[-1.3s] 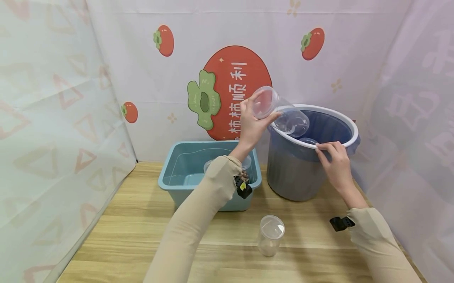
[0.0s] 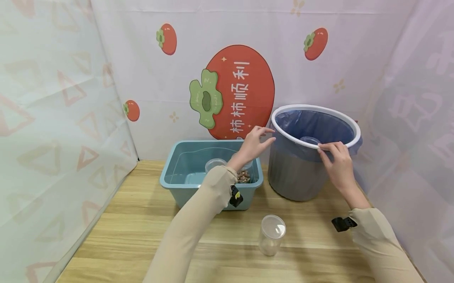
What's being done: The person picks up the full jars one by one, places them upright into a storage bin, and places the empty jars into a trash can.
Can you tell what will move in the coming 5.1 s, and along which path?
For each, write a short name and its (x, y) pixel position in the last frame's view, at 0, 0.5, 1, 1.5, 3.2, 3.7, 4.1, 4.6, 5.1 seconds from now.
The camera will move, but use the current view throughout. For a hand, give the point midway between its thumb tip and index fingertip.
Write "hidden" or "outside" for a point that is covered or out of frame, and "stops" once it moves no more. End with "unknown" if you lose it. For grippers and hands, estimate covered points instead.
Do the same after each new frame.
empty clear plastic jar with lid: (272, 235) (272, 235) (272, 235) (272, 235) (271, 235) (271, 233) (270, 222) (270, 206) (270, 188)
left hand: (275, 136) (276, 155) (277, 181) (277, 204) (280, 232) (277, 228) (275, 216) (272, 198) (270, 178)

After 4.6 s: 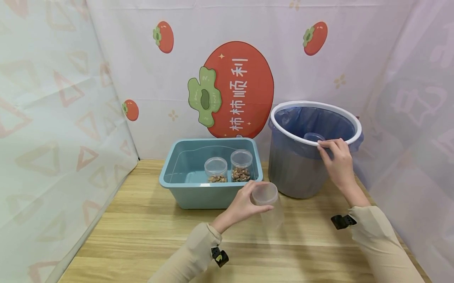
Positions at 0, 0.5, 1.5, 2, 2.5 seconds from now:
empty clear plastic jar with lid: (269, 205) (269, 187) (269, 140) (275, 121) (285, 116)
left hand: (272, 197) (269, 177) (264, 131) (268, 113) (282, 110)

